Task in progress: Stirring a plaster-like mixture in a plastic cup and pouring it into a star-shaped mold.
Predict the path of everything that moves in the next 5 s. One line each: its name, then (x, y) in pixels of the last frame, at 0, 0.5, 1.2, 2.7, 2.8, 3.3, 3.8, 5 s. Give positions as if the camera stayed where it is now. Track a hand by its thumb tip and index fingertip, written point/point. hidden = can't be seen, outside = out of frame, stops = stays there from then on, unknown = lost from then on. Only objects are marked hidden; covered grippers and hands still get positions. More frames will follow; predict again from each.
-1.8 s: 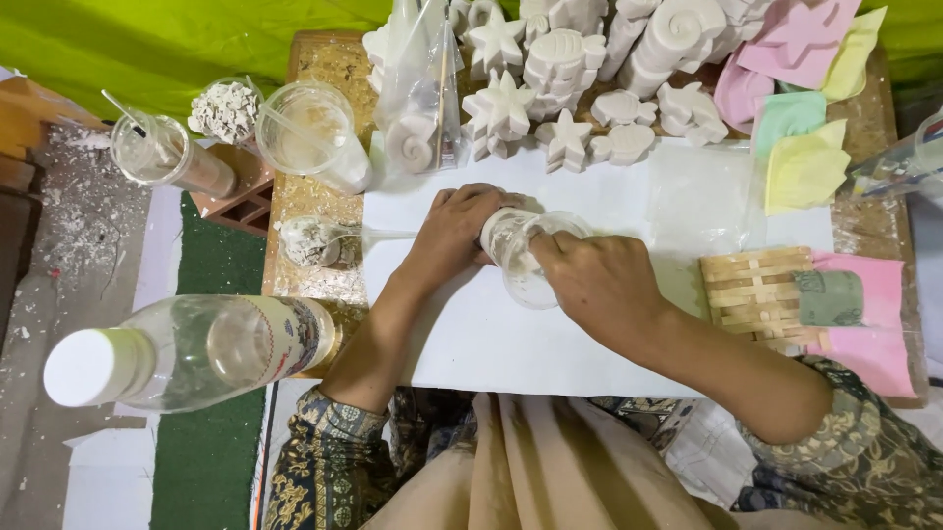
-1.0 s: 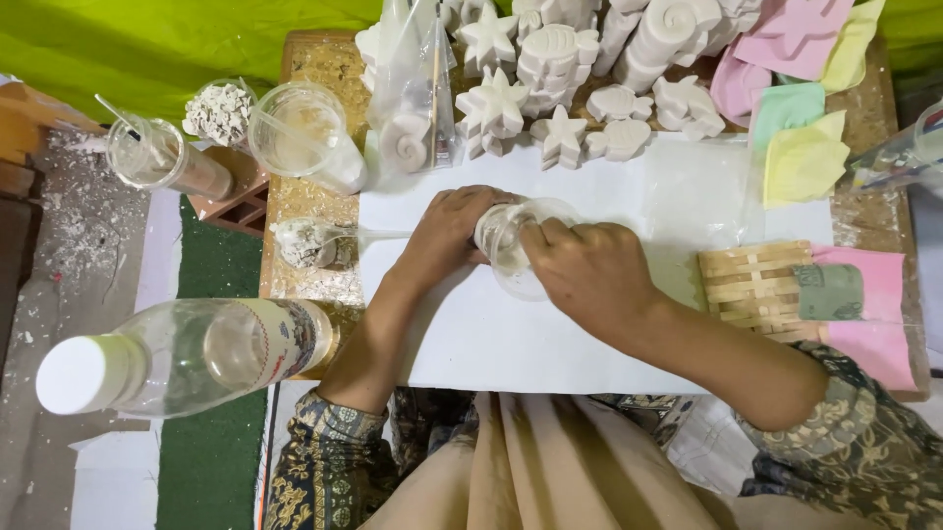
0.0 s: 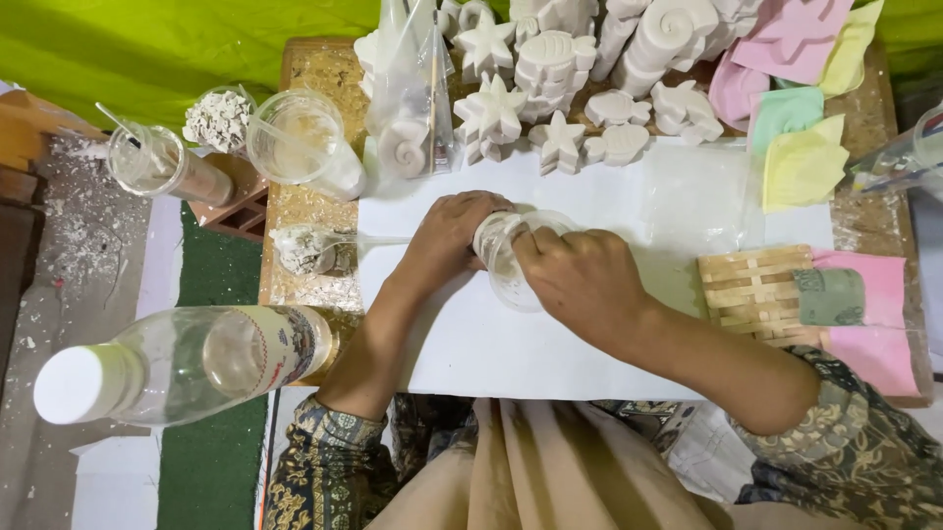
left hand: (516, 267)/(510, 210) (511, 267)/(508, 211) (516, 279)/(512, 212) (507, 283)/(510, 212) stops
right hand: (548, 240)/(552, 274) (561, 237)/(562, 274) (549, 241)/(552, 279) (577, 240)/(574, 270) (562, 238)/(559, 269) (553, 243)/(550, 280) (574, 238)/(560, 251) (564, 244)/(561, 270)

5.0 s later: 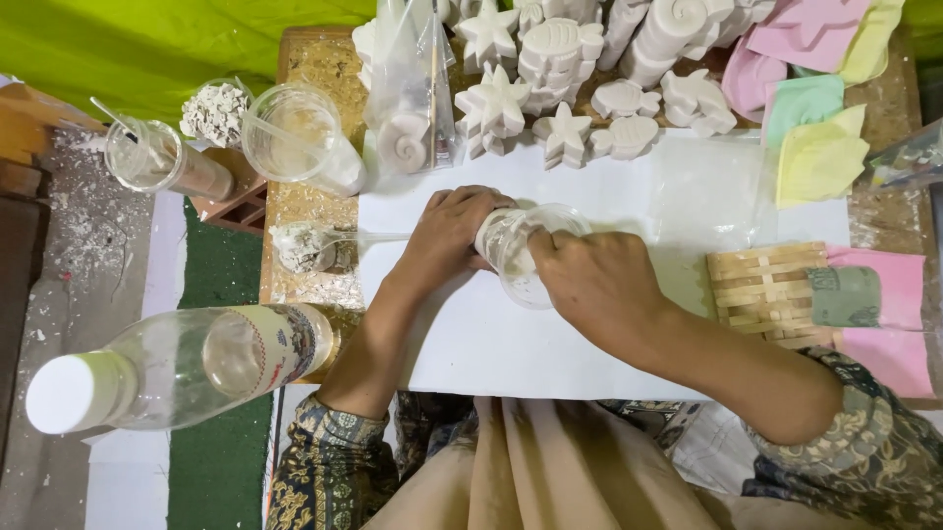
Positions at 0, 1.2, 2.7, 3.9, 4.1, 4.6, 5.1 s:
right hand: (568, 244)/(564, 272) (558, 242)/(555, 276) (554, 221)/(556, 259) (558, 222)/(563, 255) (563, 233)/(574, 270) (552, 221)/(560, 251) (534, 235)/(544, 275)

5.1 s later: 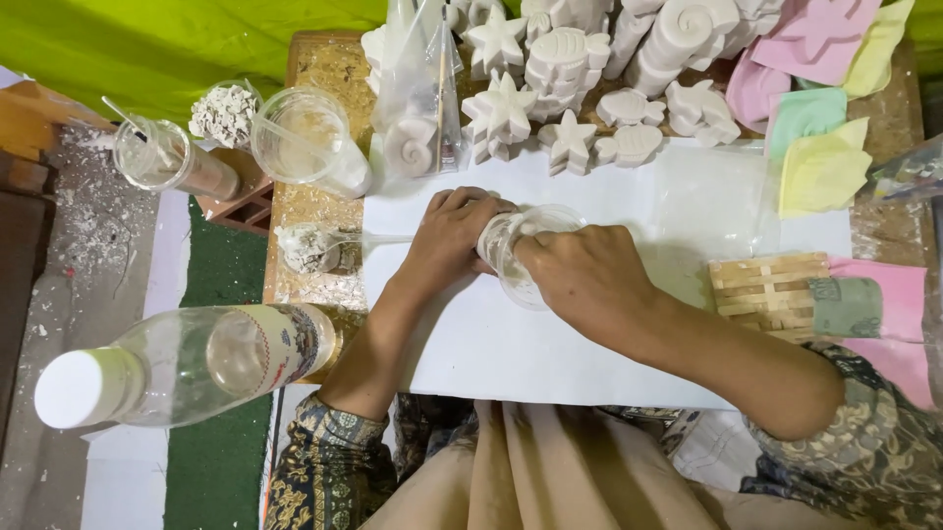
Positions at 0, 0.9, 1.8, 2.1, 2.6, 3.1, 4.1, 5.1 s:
right hand: (539, 239)/(548, 279) (547, 252)/(554, 286) (568, 253)/(570, 280) (578, 229)/(561, 242) (587, 262)/(595, 292) (553, 251)/(564, 286) (564, 237)/(561, 274) (544, 250)/(553, 288)

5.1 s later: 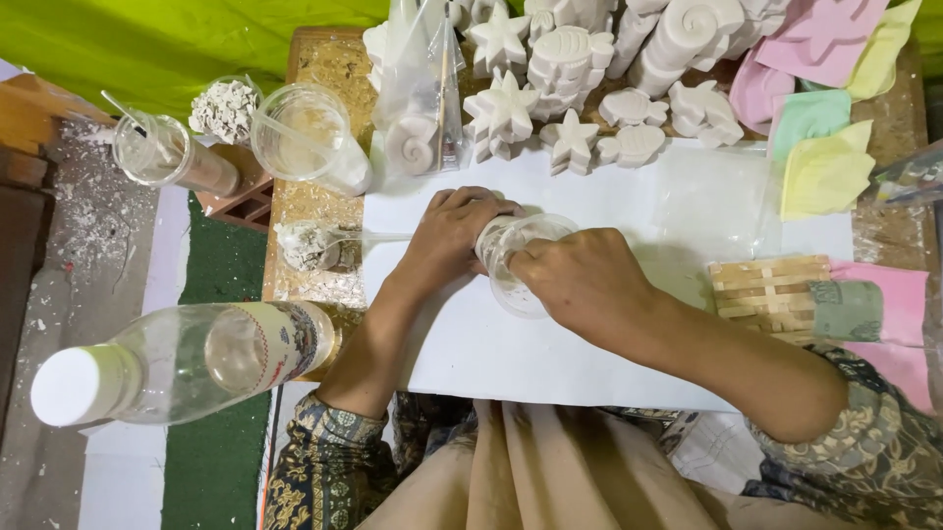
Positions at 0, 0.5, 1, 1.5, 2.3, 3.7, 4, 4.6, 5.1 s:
clear plastic mixing cup: (522, 258) (520, 255) (524, 253) (520, 252) (519, 251) (543, 239) (530, 237) (489, 216) (492, 215)
thin wooden stirring stick: hidden hidden hidden hidden hidden (594, 246) (573, 241) (507, 238) (513, 234)
left hand: (514, 283)/(514, 212) (516, 276)/(512, 211) (515, 284)/(514, 212) (516, 271)/(510, 210) (515, 271)/(506, 211) (526, 286)/(513, 213) (523, 280)/(502, 214) (543, 276)/(498, 195) (538, 282)/(501, 190)
right hand: (545, 249)/(555, 288) (536, 236)/(539, 278) (575, 237)/(575, 276) (535, 244)/(542, 286) (539, 247)/(548, 285) (634, 272)/(624, 259) (769, 247)/(771, 226) (817, 195)/(877, 168) (818, 198)/(880, 166)

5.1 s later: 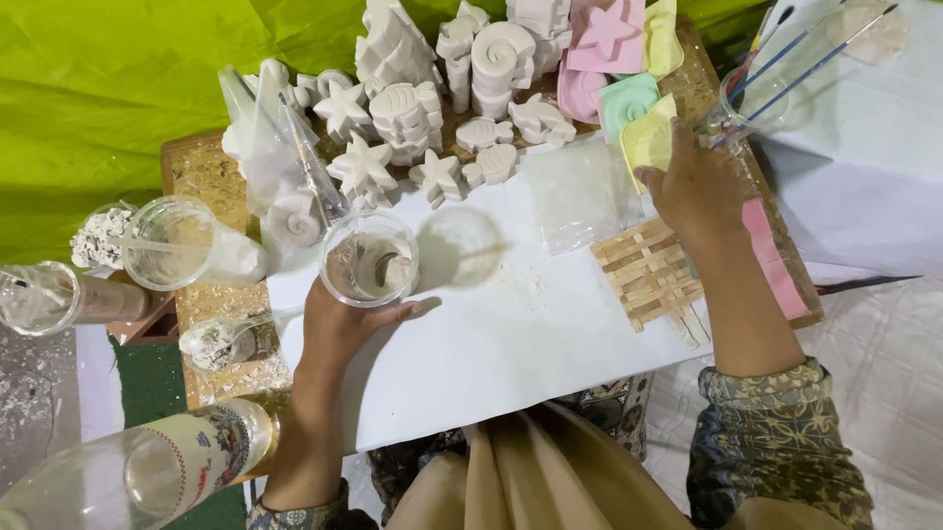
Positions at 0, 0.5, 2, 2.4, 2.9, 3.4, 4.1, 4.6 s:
clear plastic mixing cup: (370, 262) (373, 266) (383, 281) (407, 285) (427, 286) (440, 279) (435, 266) (458, 253)
thin wooden stirring stick: (395, 274) (403, 271) (416, 285) (442, 288) (459, 293) (481, 284) (468, 288) (487, 269)
pink star-shaped silicone mold: (607, 34) (604, 37) (483, 302) (489, 307) stops
left hand: (430, 309)/(372, 239) (421, 308)/(376, 246) (411, 306)/(382, 259) (413, 303)/(386, 270) (392, 328)/(375, 254) (349, 243)/(386, 223) (360, 209)/(398, 195) (394, 190)/(429, 184)
right hand: (645, 167)/(681, 129) (596, 67)/(636, 12) (488, 253)/(508, 289) (488, 249)/(484, 231) (483, 296)/(498, 291) (519, 279)/(524, 283) (511, 287)/(513, 300) (523, 281)/(526, 291)

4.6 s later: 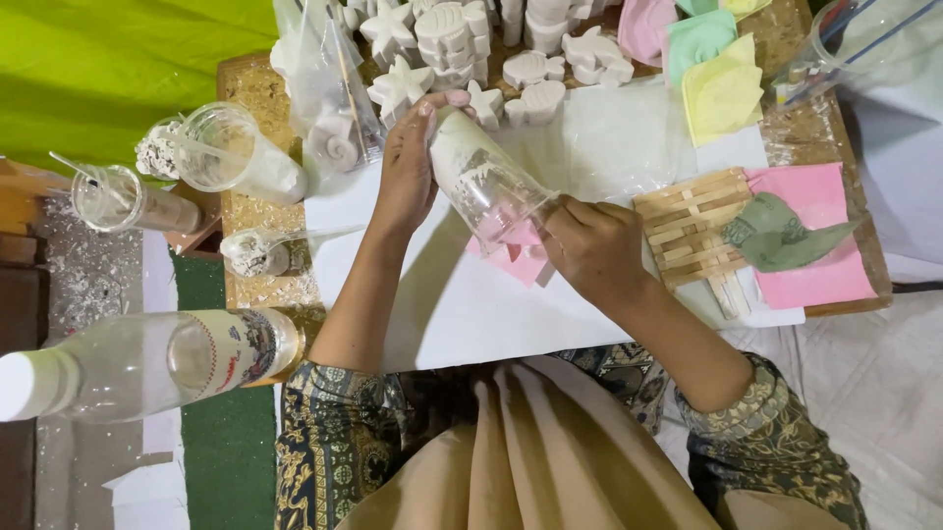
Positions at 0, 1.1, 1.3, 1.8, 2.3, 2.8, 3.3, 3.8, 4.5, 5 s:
clear plastic mixing cup: (488, 178) (481, 179) (490, 179) (500, 177) (503, 180) (501, 179) (506, 180) (509, 187) (504, 178) (500, 175)
thin wooden stirring stick: (516, 200) (513, 200) (527, 208) (529, 217) (533, 223) (534, 234) (529, 225) (526, 222) (541, 251) (547, 256)
left hand: (428, 102)/(465, 101) (437, 92)/(460, 108) (459, 98)/(466, 113) (457, 94)/(480, 99) (470, 98)/(491, 101) (468, 95)/(497, 97) (481, 97)/(505, 103) (487, 101)/(508, 114) (480, 95)/(496, 89) (470, 92)/(486, 86)
right hand: (552, 217)/(555, 227) (547, 212)/(546, 234) (553, 223)/(558, 233) (553, 233)/(552, 232) (560, 239)/(555, 237) (577, 251)/(556, 244) (572, 250)/(554, 242) (545, 241)/(537, 246) (582, 274)/(567, 265) (590, 277)/(580, 270)

